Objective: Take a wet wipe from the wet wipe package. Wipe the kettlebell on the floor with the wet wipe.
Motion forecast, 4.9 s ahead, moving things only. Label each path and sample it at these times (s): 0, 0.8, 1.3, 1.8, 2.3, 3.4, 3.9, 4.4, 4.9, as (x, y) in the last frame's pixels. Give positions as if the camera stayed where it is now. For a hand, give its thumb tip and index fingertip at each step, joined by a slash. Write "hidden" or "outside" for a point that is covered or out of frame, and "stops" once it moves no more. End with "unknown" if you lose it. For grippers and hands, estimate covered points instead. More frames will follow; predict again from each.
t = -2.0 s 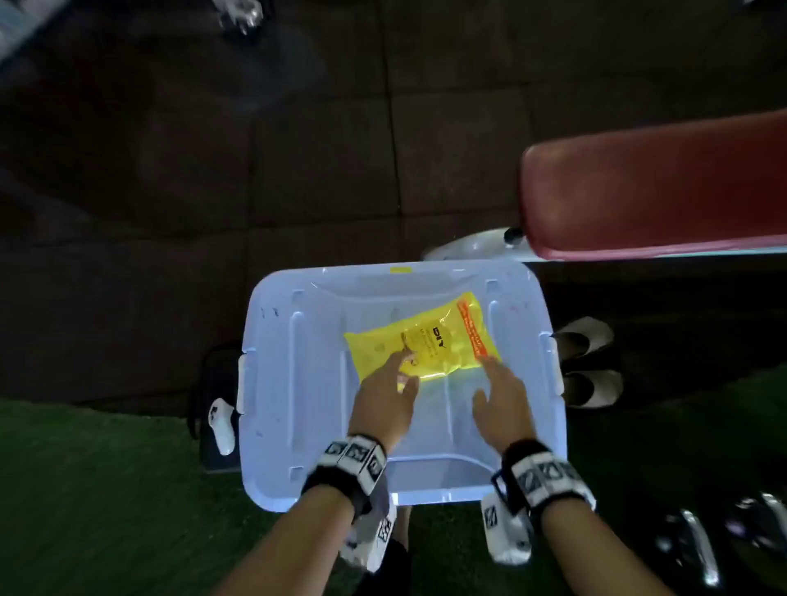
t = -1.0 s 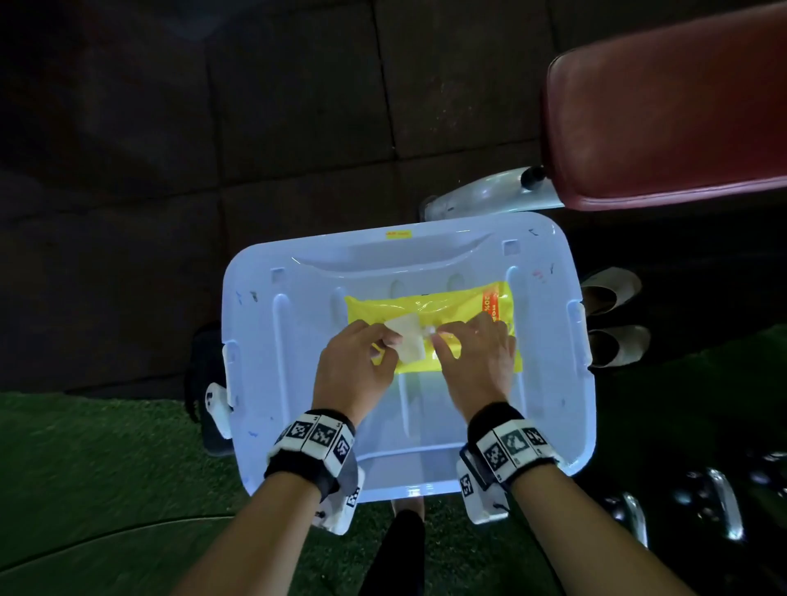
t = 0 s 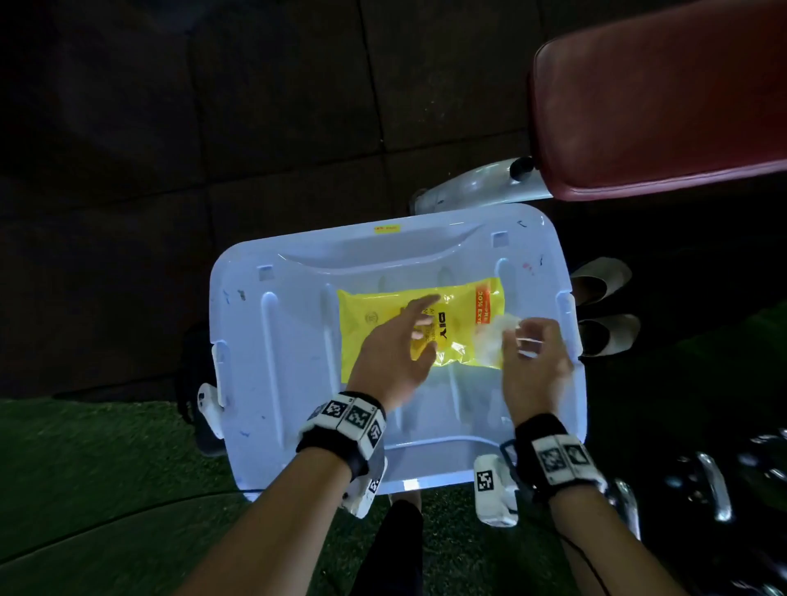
yellow wet wipe package: (422, 327) (443, 343) hidden hidden hidden hidden hidden hidden hidden
white wet wipe: (496, 337) (606, 485) (671, 577) (671, 570) (633, 524) (627, 545) (596, 528) (589, 521) (645, 537)
left hand: (434, 344)/(441, 301) (509, 446)/(514, 399) (582, 509)/(593, 485) (596, 513)/(609, 479) (605, 522)/(607, 486) (600, 517)/(604, 483) (590, 508)/(579, 510) (593, 522)/(594, 514) (637, 529)/(654, 532)
right hand: (513, 333)/(521, 325) (613, 499)/(613, 481) (665, 583)/(677, 584) (663, 565)/(677, 573) (631, 530)/(639, 525) (630, 549)/(639, 551) (597, 531)/(601, 528) (590, 529)/(600, 538) (602, 505)/(606, 506)

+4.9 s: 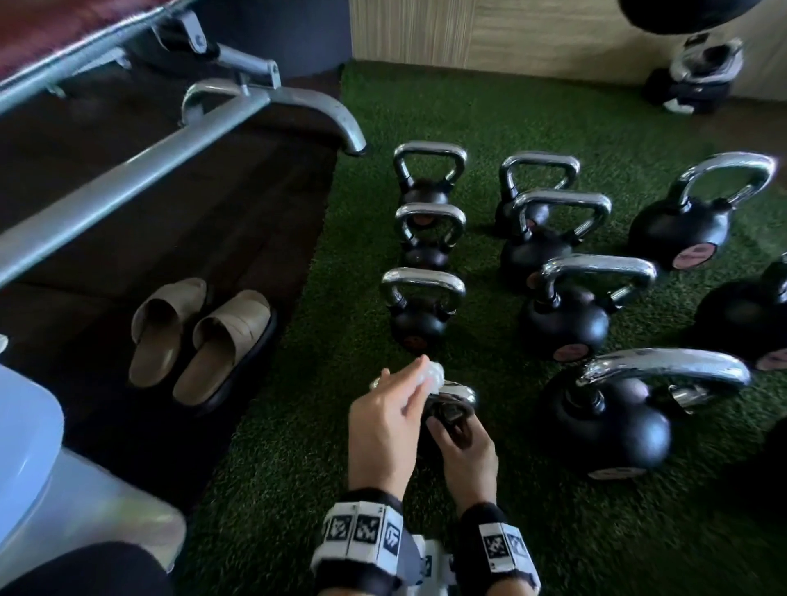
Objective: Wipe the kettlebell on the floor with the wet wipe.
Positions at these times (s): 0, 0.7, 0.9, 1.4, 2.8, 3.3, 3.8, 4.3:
white wet wipe: (434, 376) (378, 374) (366, 393) (380, 402) (421, 439) (415, 475) (404, 391) (449, 388)
small black kettlebell with chrome handle: (440, 408) (421, 413) (421, 410) (423, 408) (429, 412) (429, 415) stops
left hand: (424, 384)/(425, 360) (370, 382)/(367, 364) (358, 390)/(357, 377) (383, 398)/(374, 388) (422, 436)/(424, 426) (432, 469)/(424, 450) (397, 390)/(391, 389) (388, 406)/(382, 371)
right hand: (432, 422)/(440, 417) (431, 423)/(440, 413) (429, 420)/(438, 412) (430, 437)/(446, 418) (425, 428)/(436, 405) (425, 431)/(437, 404) (441, 401)/(443, 371) (448, 396)/(453, 377)

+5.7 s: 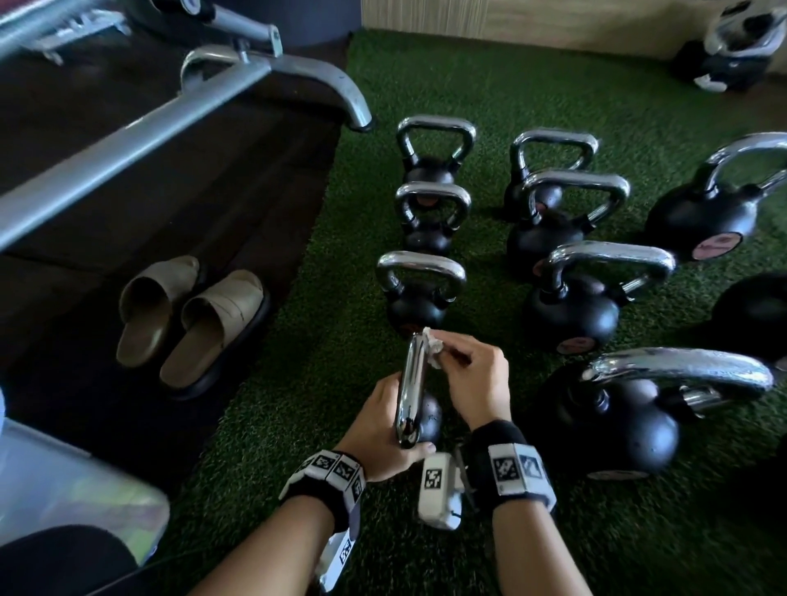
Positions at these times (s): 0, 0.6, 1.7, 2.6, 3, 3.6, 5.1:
white wet wipe: (432, 348) (428, 376) hidden (431, 383) (414, 359) (449, 340) (470, 253)
small black kettlebell with chrome handle: (414, 401) (415, 383) (410, 399) (412, 406) (414, 402) (408, 406) (414, 410)
left hand: (433, 447)/(413, 379) (439, 435)/(431, 382) (416, 454)/(421, 376) (417, 461)/(424, 377) (420, 456)/(409, 374) (353, 434)/(389, 407) (387, 311)/(378, 281)
right hand: (437, 352)/(430, 334) (434, 383)/(422, 365) (400, 414)/(392, 416) (424, 391)/(432, 382) (431, 361)/(438, 367) (461, 355)/(439, 324) (468, 265)/(475, 232)

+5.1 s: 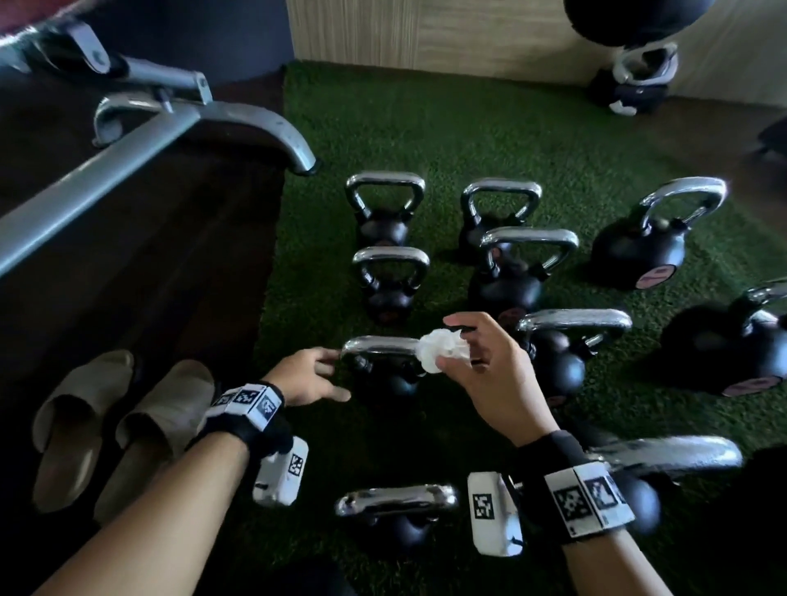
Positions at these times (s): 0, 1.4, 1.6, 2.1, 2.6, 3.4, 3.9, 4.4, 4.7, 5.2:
white wet wipe: (441, 350) (435, 369) (435, 372) (397, 333) (377, 320) (345, 341) (346, 371) (372, 338) (371, 335) (384, 320)
left hand: (357, 405)/(342, 361) (395, 399)/(378, 369) (388, 401)/(368, 380) (369, 314)/(386, 333) (366, 313)/(370, 300) (339, 345)/(338, 333) (351, 371)/(350, 367) (374, 336)/(375, 333) (371, 336)/(374, 328) (370, 328)/(375, 312)
right hand: (440, 363)/(444, 328) (432, 370)/(427, 361) (433, 375)/(430, 364) (396, 339)/(400, 321) (449, 357)/(446, 336) (402, 386)/(413, 370) (405, 385)/(415, 368) (408, 398)/(397, 386) (381, 379)/(388, 353) (382, 378)/(389, 351)

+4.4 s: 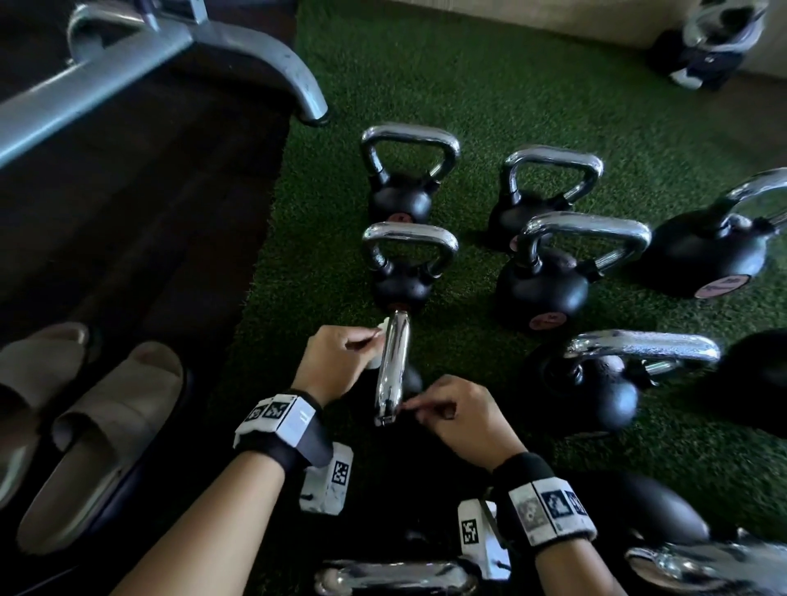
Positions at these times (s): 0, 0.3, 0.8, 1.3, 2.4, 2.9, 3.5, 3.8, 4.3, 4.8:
white wet wipe: (380, 339) (378, 335) (398, 323) (374, 382) (369, 365) (405, 323) (412, 332) (408, 316) (387, 344) (385, 387)
small black kettlebell with chrome handle: (392, 375) (388, 373) (391, 379) (396, 377) (392, 385) (392, 385) (392, 378) (391, 370) (384, 356) (379, 346)
left hand: (382, 337)/(384, 333) (379, 337)/(383, 327) (379, 332)/(387, 311) (370, 398)/(373, 387) (365, 370)/(362, 353) (353, 318)/(361, 289) (412, 427)/(391, 343) (407, 423)/(386, 344) (413, 413)/(407, 350) (396, 405)/(398, 365)
right hand: (418, 417)/(406, 401) (388, 395)/(397, 357) (388, 395)/(398, 355) (388, 396)/(397, 356) (398, 361)/(393, 330) (404, 332)/(412, 318) (408, 331)/(408, 326) (410, 317)/(407, 306) (392, 341)/(388, 329) (382, 378)/(387, 369)

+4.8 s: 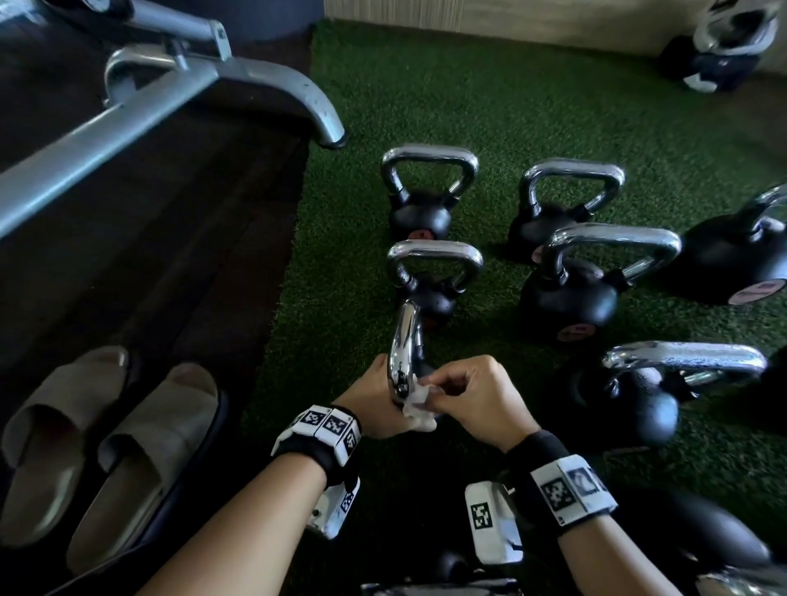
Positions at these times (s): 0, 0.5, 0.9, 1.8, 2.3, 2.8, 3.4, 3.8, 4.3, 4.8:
white wet wipe: (418, 404) (427, 402) (424, 416) (415, 352) (406, 367) (455, 344) (482, 366) (501, 353) (490, 258) (473, 232)
small black kettlebell with chrome handle: (407, 362) (413, 386) (414, 388) (418, 392) (419, 392) (422, 395) (420, 386) stops
left hand: (427, 422)/(426, 380) (427, 445)/(420, 367) (430, 449)/(423, 384) (428, 450)/(415, 363) (430, 453)/(421, 368) (432, 450)/(420, 361) (396, 419)/(421, 373) (380, 415)/(410, 376) (380, 327)/(373, 294) (404, 332)/(390, 294)
right hand: (415, 395)/(418, 385) (419, 402)/(409, 407) (417, 407)/(406, 398) (432, 351)/(438, 347) (431, 364)/(437, 362) (449, 350)/(422, 329) (470, 371)/(466, 360) (484, 368)/(479, 336) (498, 259)/(487, 251) (484, 230)/(470, 220)

